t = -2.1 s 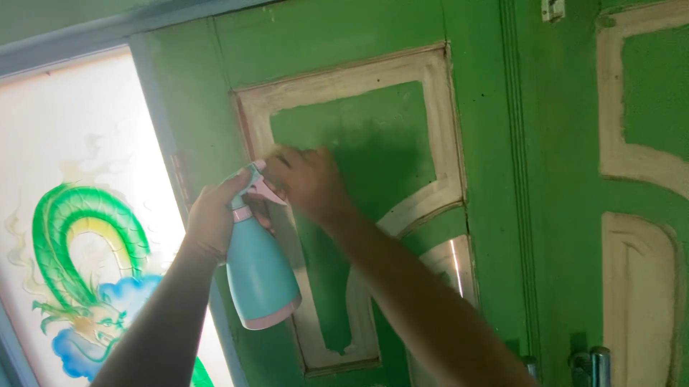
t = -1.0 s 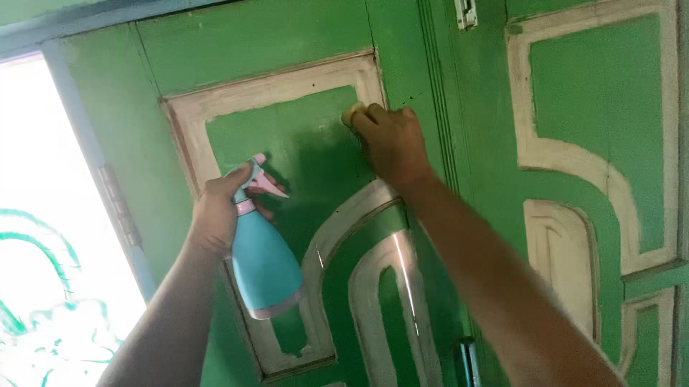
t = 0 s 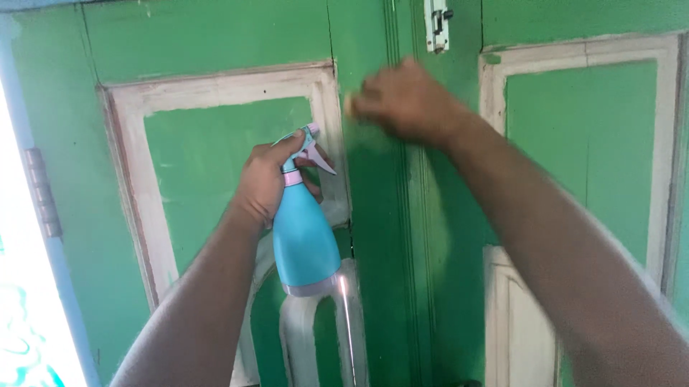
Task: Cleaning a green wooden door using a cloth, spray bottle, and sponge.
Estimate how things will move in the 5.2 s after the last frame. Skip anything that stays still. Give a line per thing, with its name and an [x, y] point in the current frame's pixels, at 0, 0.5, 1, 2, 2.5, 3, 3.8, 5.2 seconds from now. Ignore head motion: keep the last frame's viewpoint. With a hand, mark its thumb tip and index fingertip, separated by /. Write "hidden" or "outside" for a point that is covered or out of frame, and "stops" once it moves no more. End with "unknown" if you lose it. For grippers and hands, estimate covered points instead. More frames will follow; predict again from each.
blue spray bottle with pink trigger: [305, 228] [315, 218] [345, 205] [329, 194] [329, 189] [292, 216] [274, 213] [164, 253]
small yellow sponge: [351, 105] [386, 74] [388, 55] [405, 77] [373, 84] [342, 107] [331, 71] [202, 140]
left hand: [299, 131]/[322, 160] [312, 124]/[327, 152] [343, 110]/[363, 138] [326, 99]/[345, 117] [324, 94]/[340, 120] [287, 119]/[304, 141] [259, 117]/[280, 130] [135, 146]/[170, 150]
right hand: [369, 115]/[356, 109] [392, 101]/[386, 86] [392, 74]/[395, 63] [405, 90]/[412, 87] [371, 108]/[368, 99] [350, 122]/[346, 113] [339, 94]/[336, 86] [225, 144]/[215, 139]

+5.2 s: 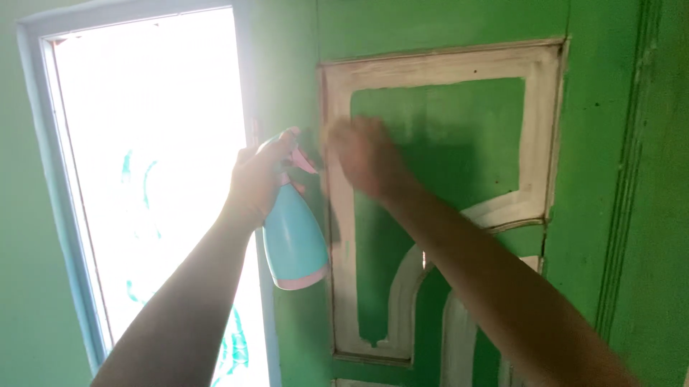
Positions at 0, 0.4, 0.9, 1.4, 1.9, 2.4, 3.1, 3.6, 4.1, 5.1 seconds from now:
blue spray bottle with pink trigger: [293, 226] [288, 215] [254, 216] [253, 216] [262, 218] [267, 215] [266, 221] [266, 220] [283, 216] [282, 229]
small yellow sponge: [328, 132] [307, 135] [282, 138] [277, 138] [285, 78] [281, 91] [295, 79] [288, 69] [276, 103] [297, 124]
left hand: [287, 132]/[305, 138] [281, 116]/[299, 147] [238, 138]/[250, 111] [242, 121]/[263, 128] [261, 142]/[272, 113] [258, 118]/[276, 126] [261, 134]/[276, 118] [254, 131]/[272, 127] [276, 131]/[291, 136] [275, 136]/[290, 143]
right hand: [346, 137]/[339, 132] [355, 131]/[353, 127] [299, 135]/[278, 132] [293, 131]/[286, 131] [298, 96]/[286, 96] [302, 105]/[291, 98] [309, 98]/[301, 94] [292, 87]/[294, 85] [289, 100]/[286, 97] [314, 132]/[303, 128]

